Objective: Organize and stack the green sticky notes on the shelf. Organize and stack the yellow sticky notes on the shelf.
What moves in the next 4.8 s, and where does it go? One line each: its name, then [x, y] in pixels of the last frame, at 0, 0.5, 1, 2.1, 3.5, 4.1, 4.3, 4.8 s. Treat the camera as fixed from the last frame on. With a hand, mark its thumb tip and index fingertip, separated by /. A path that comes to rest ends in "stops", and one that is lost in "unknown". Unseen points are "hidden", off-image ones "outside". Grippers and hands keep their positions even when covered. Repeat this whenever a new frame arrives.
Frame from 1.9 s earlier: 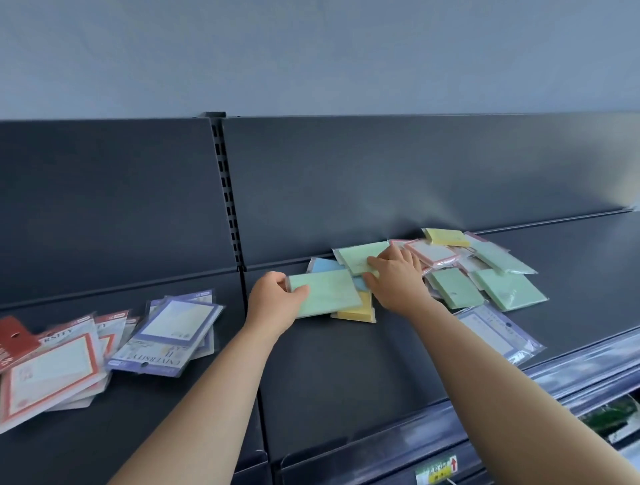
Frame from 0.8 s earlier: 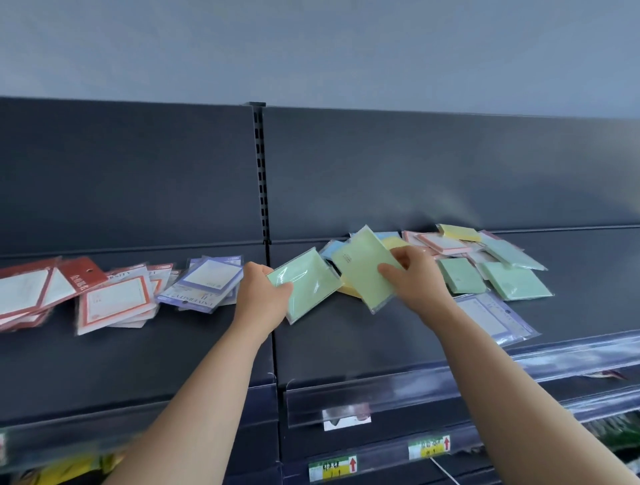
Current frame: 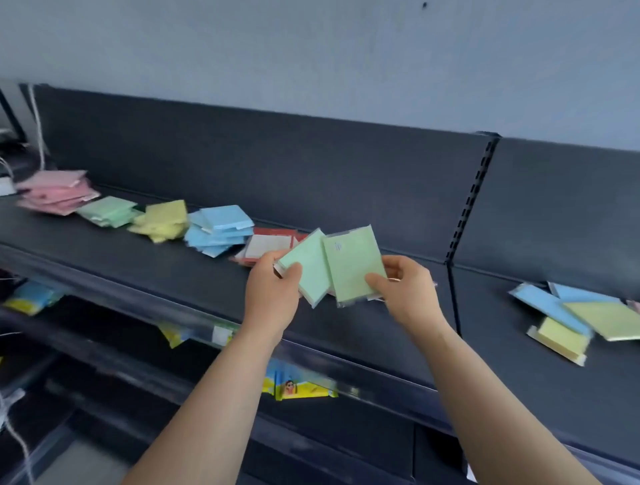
mint green sticky note pad: [308, 267] [131, 241] [87, 205] hidden hidden hidden hidden hidden
light green sticky note pad: [354, 264] [181, 229] [133, 202] [113, 201] stops
small yellow sticky note pad: [561, 339] [561, 339] [561, 339] [561, 339] [561, 339] [561, 339] [561, 339] [576, 343]
large yellow sticky note pad: [608, 320] [608, 320] [608, 320] [608, 320] [608, 320] [608, 320] [608, 320] [635, 332]
left hand: [295, 263]/[294, 252] [117, 239]/[121, 226] [79, 214]/[73, 203] [75, 196]/[77, 194] [400, 294]/[395, 299] [533, 307]/[512, 299] [576, 335]/[535, 323] [576, 343]/[537, 324]
right hand: [372, 277]/[374, 262] [189, 241]/[197, 231] [138, 207]/[146, 200] [116, 193]/[134, 189] [458, 318]/[471, 309] [622, 349]/[622, 330] [635, 352]/[626, 327] outside

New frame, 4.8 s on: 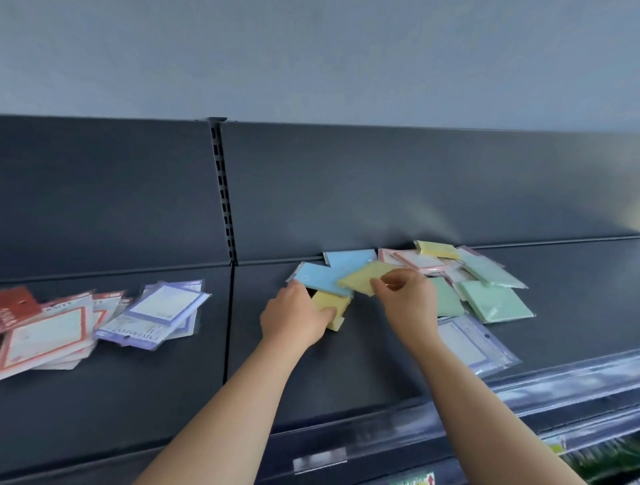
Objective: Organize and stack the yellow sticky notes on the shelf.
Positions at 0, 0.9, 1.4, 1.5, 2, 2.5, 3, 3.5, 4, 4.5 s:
small yellow sticky note pad: [331, 307] [259, 307] [91, 307] [20, 311] outside outside outside hidden hidden hidden
large yellow sticky note pad: [371, 278] [339, 270] [192, 266] [140, 269] outside outside outside outside stops
left hand: [330, 307]/[304, 300] [249, 300]/[239, 268] [55, 312]/[69, 283] outside outside outside outside outside outside [17, 335]/[49, 326]
right hand: [375, 280]/[378, 286] [353, 285]/[344, 263] [213, 278]/[214, 230] [161, 280]/[169, 234] outside outside outside outside outside [128, 345]/[153, 326]

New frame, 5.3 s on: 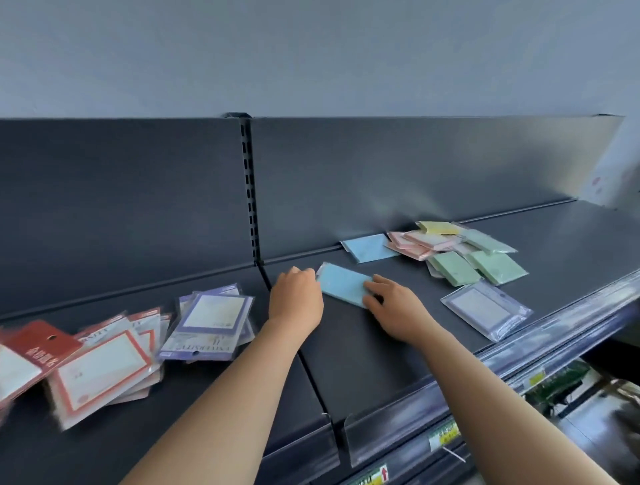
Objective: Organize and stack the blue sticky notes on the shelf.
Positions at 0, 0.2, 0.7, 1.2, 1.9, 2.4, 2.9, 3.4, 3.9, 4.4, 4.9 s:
long blue sticky note pad: [346, 285] [338, 293] [318, 286] [309, 293] [275, 303] [24, 389] outside outside outside outside outside
blue sticky note pad: [370, 248] [370, 248] [368, 260] [362, 277] [318, 281] [135, 337] outside outside outside stops
left hand: [312, 279]/[309, 283] [334, 285]/[308, 277] [312, 279]/[289, 274] [296, 290]/[274, 282] [260, 303]/[247, 289] outside outside outside outside outside [277, 337]/[272, 326]
right hand: [366, 297]/[366, 295] [364, 292]/[358, 276] [387, 281]/[367, 272] [365, 282]/[369, 254] [340, 270]/[334, 267] [160, 322]/[155, 320] outside outside outside [27, 369]/[50, 345] [343, 320]/[343, 308]

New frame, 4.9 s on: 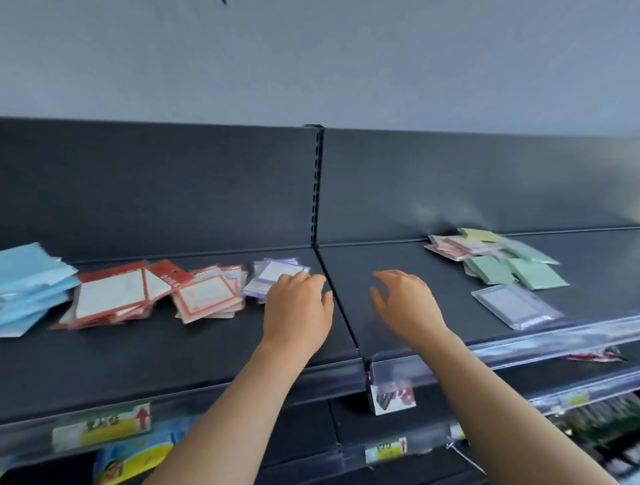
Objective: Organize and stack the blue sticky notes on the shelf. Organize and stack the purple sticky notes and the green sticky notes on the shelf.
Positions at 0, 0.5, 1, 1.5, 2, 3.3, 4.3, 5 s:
purple-bordered sticky note pack: [516, 305] [478, 303] [442, 288] [428, 277] [362, 263] hidden hidden hidden
small green sticky note pad: [491, 269] [491, 269] [491, 269] [481, 271] [426, 260] [223, 265] outside outside
left hand: [327, 286]/[323, 281] [445, 296]/[424, 294] [444, 289]/[418, 272] [432, 286]/[409, 271] [353, 268]/[345, 261] [192, 263]/[196, 266] outside outside
right hand: [378, 287]/[379, 281] [507, 305]/[500, 319] [488, 277]/[492, 263] [479, 288]/[482, 268] [427, 275]/[428, 246] [231, 287]/[227, 244] outside outside

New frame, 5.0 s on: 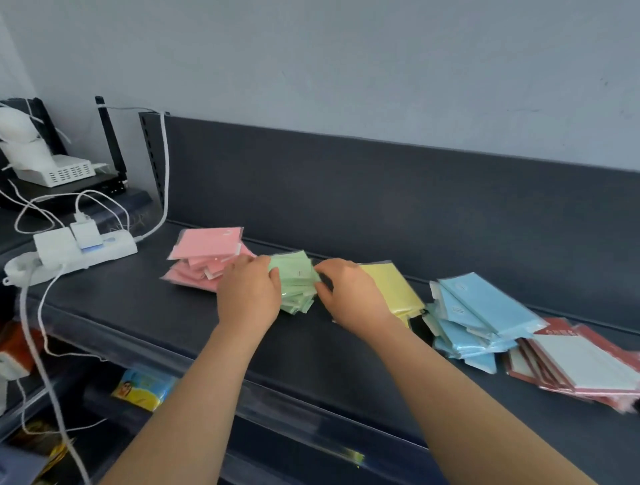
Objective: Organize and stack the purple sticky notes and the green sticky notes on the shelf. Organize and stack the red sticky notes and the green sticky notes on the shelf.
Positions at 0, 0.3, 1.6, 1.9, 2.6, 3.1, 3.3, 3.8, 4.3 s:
left hand: [271, 266]/[266, 263] [354, 281]/[348, 271] outside outside outside outside outside outside outside
right hand: [321, 283]/[322, 279] [399, 292]/[397, 273] outside outside outside outside outside outside outside

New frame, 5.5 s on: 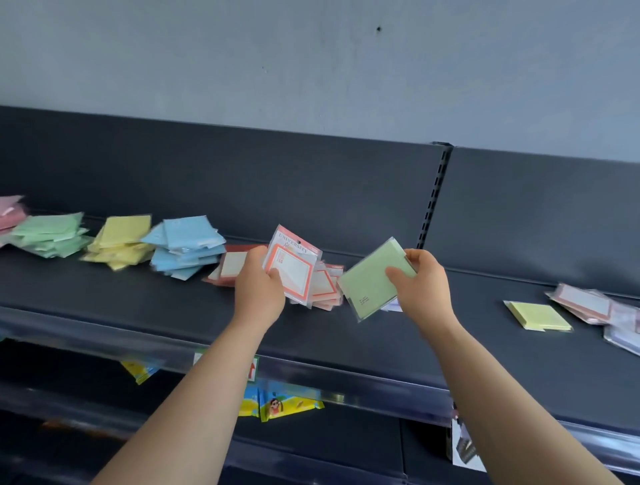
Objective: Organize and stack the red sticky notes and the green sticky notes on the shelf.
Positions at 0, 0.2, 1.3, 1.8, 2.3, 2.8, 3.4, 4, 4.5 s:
large green sticky note pad: [376, 279] [387, 273] [185, 223] [39, 219] [25, 221] [27, 221] [27, 221] hidden hidden
red-bordered sticky note pack: [292, 265] [309, 270] [314, 276] stops
left hand: [268, 265]/[272, 247] [289, 264]/[292, 255] [157, 235]/[144, 214] [17, 233]/[17, 229] [5, 233]/[13, 227] [7, 216]/[10, 211] [168, 239]/[175, 229] [381, 298]/[377, 298] [496, 313]/[487, 305]
right hand: [395, 268]/[397, 254] [405, 262]/[407, 249] [210, 213]/[215, 205] [72, 216]/[80, 214] [68, 222]/[63, 221] [70, 213]/[86, 212] [213, 245]/[224, 234] [435, 316]/[443, 312] [577, 347]/[580, 333]

